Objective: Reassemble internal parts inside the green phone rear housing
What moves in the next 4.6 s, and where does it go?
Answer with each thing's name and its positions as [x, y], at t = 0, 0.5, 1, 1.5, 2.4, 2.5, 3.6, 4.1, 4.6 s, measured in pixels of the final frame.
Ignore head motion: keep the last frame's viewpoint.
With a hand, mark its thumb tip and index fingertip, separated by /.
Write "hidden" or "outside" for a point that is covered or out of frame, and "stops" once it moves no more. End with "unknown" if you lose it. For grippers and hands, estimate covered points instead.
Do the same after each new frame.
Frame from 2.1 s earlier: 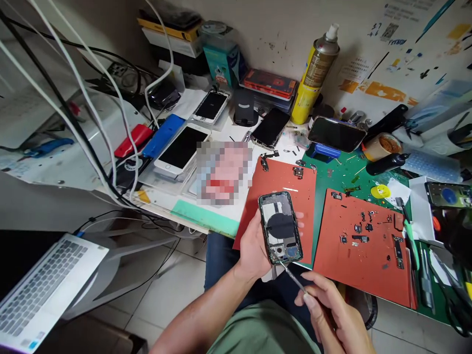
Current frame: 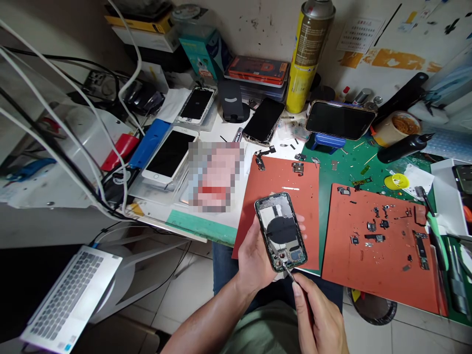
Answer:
green phone rear housing: [281, 232] [282, 233] [283, 233] [282, 233] [280, 230] [278, 231] [275, 229] [271, 226] [273, 226]
thin metal pry knife: [294, 280] [293, 279] [293, 280] [291, 280] [294, 283] [296, 283] [312, 280] [455, 173] [455, 116]
left hand: [261, 212]/[292, 211] [260, 213]/[293, 212] [261, 213]/[294, 213] [261, 213]/[291, 210] [258, 212]/[288, 207] [254, 212]/[285, 206] [251, 215]/[278, 204] [250, 209]/[268, 198] [258, 214]/[271, 199]
right hand: [297, 295]/[289, 276] [295, 290]/[288, 276] [295, 289]/[287, 276] [292, 288]/[286, 273] [298, 293]/[288, 280] [303, 300]/[293, 288] [320, 296]/[310, 286] [465, 179]/[440, 187] [468, 119]/[444, 139]

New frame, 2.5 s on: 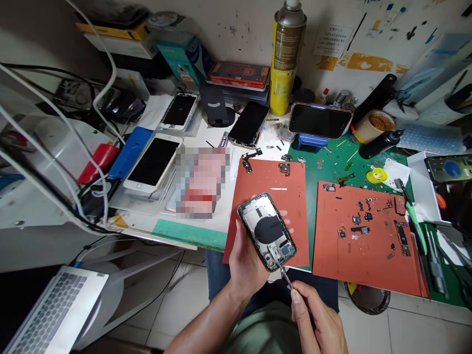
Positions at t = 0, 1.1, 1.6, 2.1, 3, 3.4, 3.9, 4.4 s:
thin metal pry knife: [288, 282] [303, 277] [422, 166] [419, 114] [381, 101] [420, 144] [363, 220] [319, 279]
left hand: [241, 215]/[272, 206] [238, 219]/[266, 205] [238, 212]/[257, 200] [247, 216]/[260, 201] [240, 217]/[255, 199] [238, 216]/[241, 198] [235, 227]/[240, 202] [238, 231]/[237, 204]
right hand: [294, 298]/[285, 287] [311, 292]/[301, 284] [430, 170]/[412, 179] [428, 116]/[411, 134] [393, 95]/[387, 104] [417, 130]/[408, 158] unknown

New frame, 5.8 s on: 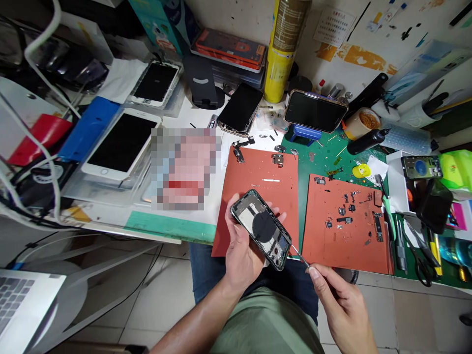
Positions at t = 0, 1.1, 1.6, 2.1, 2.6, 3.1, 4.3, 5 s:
thin metal pry knife: [305, 263] [295, 258] stops
left hand: [237, 221]/[238, 197] [240, 243]/[237, 215] [241, 242]/[235, 215] [242, 235]/[236, 209] [248, 238]/[239, 215] [243, 230]/[237, 208] [244, 234]/[237, 213] [247, 234]/[238, 213]
right hand: [311, 275]/[303, 269] [302, 274]/[294, 269] [301, 273]/[292, 266] [300, 270]/[290, 262] [300, 267]/[287, 268] [302, 267]/[288, 261] [300, 272]/[290, 259] [301, 273]/[290, 260]

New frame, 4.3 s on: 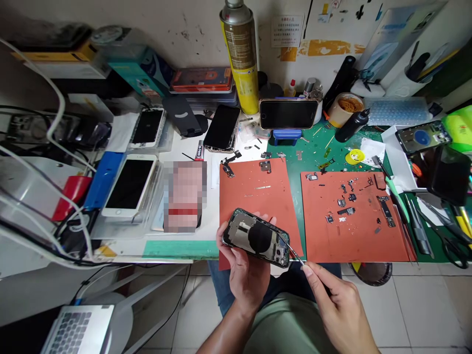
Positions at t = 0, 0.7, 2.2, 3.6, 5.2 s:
green phone rear housing: [257, 238] [257, 238] [259, 238] [261, 237] [278, 304]
left hand: [235, 246]/[227, 227] [237, 246]/[229, 227] [239, 249]/[230, 227] [237, 241]/[226, 219] [236, 296]/[242, 249]
right hand: [305, 274]/[296, 261] [306, 275]/[296, 262] [302, 270]/[292, 263] [297, 265]/[287, 276] unknown

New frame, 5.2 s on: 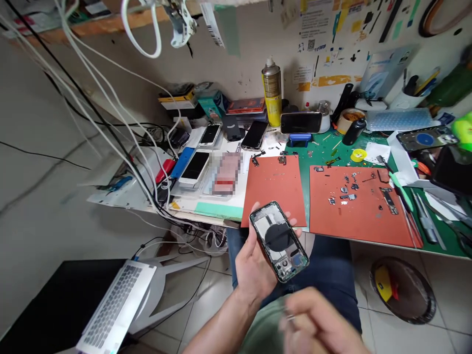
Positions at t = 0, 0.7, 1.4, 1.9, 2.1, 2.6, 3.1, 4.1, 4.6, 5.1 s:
green phone rear housing: [279, 241] [265, 246] [271, 240] [270, 240] [270, 240] [273, 234] [275, 233] stops
thin metal pry knife: hidden [316, 291] [319, 255] [317, 243] [341, 251] [336, 241] [339, 244] [338, 243] [333, 235] [325, 227]
left hand: [251, 222]/[258, 204] [238, 230]/[246, 211] [248, 229]/[249, 209] [260, 244]/[246, 216] [259, 243]/[247, 214] [263, 237]/[252, 210] [269, 238]/[254, 208] [273, 238]/[260, 208] [272, 238]/[259, 207] [270, 234]/[258, 207]

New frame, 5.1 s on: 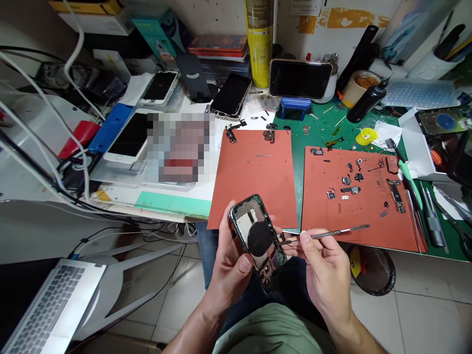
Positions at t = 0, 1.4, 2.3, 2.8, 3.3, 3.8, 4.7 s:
green phone rear housing: [257, 243] [258, 241] [248, 236] [250, 231] [253, 225] [259, 220] [269, 230]
thin metal pry knife: [324, 234] [331, 252] [337, 328] outside hidden hidden [370, 254]
left hand: [247, 254]/[232, 204] [251, 254]/[233, 202] [223, 230]/[245, 206] [226, 221]/[261, 206] [241, 217]/[264, 196] [238, 211]/[262, 193] [247, 216]/[264, 196]
right hand: [305, 237]/[301, 239] [303, 247]/[299, 249] [296, 286]/[297, 283] [292, 301]/[286, 307] [285, 315]/[280, 327] unknown

